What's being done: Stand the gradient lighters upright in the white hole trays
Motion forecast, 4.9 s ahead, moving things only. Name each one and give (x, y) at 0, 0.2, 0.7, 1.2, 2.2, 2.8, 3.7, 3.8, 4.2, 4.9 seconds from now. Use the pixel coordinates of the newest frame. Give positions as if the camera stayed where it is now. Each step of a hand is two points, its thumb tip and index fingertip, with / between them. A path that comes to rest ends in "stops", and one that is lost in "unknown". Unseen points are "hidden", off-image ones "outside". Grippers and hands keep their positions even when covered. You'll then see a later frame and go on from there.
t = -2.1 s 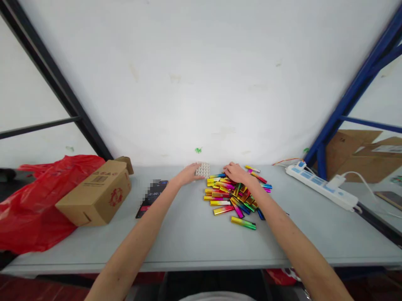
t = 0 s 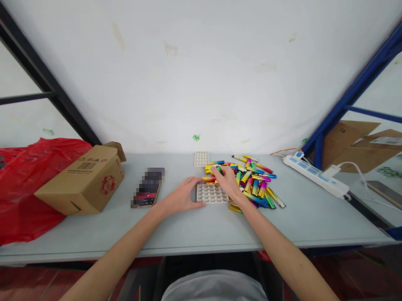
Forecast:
green-gold gradient lighter: (219, 170) (220, 173) (211, 173) (215, 176) (200, 183) stops
red-gold gradient lighter: hidden hidden hidden hidden hidden (220, 177) (221, 168) (220, 171) (218, 173) (217, 176)
right hand: (212, 166)/(220, 177) (213, 169)/(219, 179) (207, 172)/(209, 179) (209, 171)/(216, 183) (198, 181)/(204, 184) (216, 179)/(215, 177) (218, 162)/(219, 165) (219, 161)/(219, 166) (208, 167)/(217, 179) (206, 171)/(216, 182)

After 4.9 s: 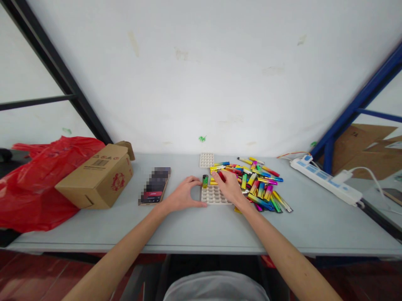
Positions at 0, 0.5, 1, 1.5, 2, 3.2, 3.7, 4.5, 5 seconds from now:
red-gold gradient lighter: (222, 177) (222, 178) (212, 184) (205, 185) stops
green-gold gradient lighter: (244, 212) (244, 212) (244, 212) (244, 212) (244, 212) (223, 171) (224, 180) (221, 178) (210, 186)
right hand: (212, 172)/(221, 183) (214, 173)/(220, 183) (209, 181)/(216, 186) (206, 181)/(214, 188) (219, 178)/(221, 183) (220, 162)/(222, 173) (217, 178)/(223, 188) (215, 176)/(217, 182) (209, 185)/(213, 191)

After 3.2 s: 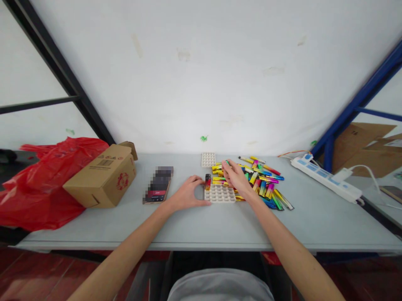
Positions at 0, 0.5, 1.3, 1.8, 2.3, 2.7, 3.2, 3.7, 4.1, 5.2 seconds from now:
green-gold gradient lighter: (226, 170) (227, 179) (224, 176) (213, 184) (207, 185) stops
blue-gold gradient lighter: hidden (266, 202) (266, 202) (266, 202) (266, 202) (269, 201) (263, 197) (236, 167) (224, 177) (223, 178)
right hand: (222, 161)/(224, 171) (219, 176)/(226, 186) (217, 175)/(219, 181) (211, 183)/(215, 189) (215, 184)/(218, 184) (264, 200)/(262, 196) (260, 190)/(258, 189) (232, 158)/(232, 166) (220, 166)/(224, 182) (222, 168)/(216, 178)

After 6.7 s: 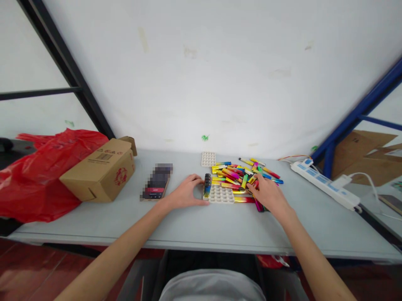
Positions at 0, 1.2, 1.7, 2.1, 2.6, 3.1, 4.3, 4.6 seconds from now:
red-gold gradient lighter: (256, 185) (229, 173) (227, 179) (228, 179) (218, 189) (208, 195) (202, 194) (202, 194)
right hand: (249, 183)/(253, 178) (222, 166)/(226, 177) (220, 173)/(225, 185) (220, 173)/(225, 184) (214, 184)/(219, 193) (206, 195)/(212, 198) (230, 164)/(226, 172) unknown

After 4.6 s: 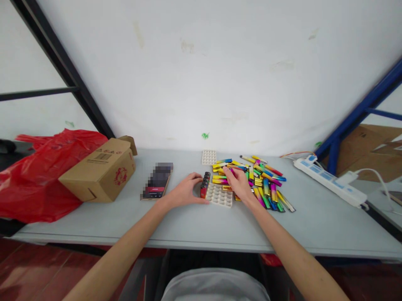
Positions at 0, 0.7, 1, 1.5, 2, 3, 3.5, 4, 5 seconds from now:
magenta-gold gradient lighter: (229, 174) (230, 174) (225, 173) (216, 177) (212, 177) stops
red-gold gradient lighter: hidden hidden hidden hidden hidden (224, 179) hidden hidden (213, 181)

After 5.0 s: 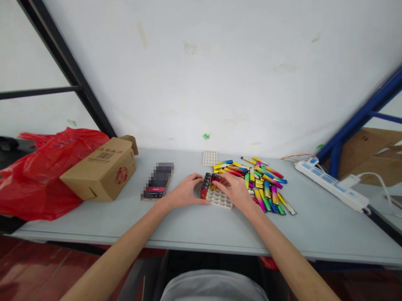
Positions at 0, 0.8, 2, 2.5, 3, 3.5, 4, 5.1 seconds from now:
gold gradient lighter: hidden (254, 168) (226, 179) (228, 179) (220, 185) (214, 187) stops
right hand: (213, 182)/(216, 180) (251, 167)/(253, 165) (221, 176)/(229, 187) (220, 175)/(229, 186) (218, 179)/(224, 187) (213, 185)/(220, 190) (226, 175)/(228, 181) (231, 170)/(236, 183)

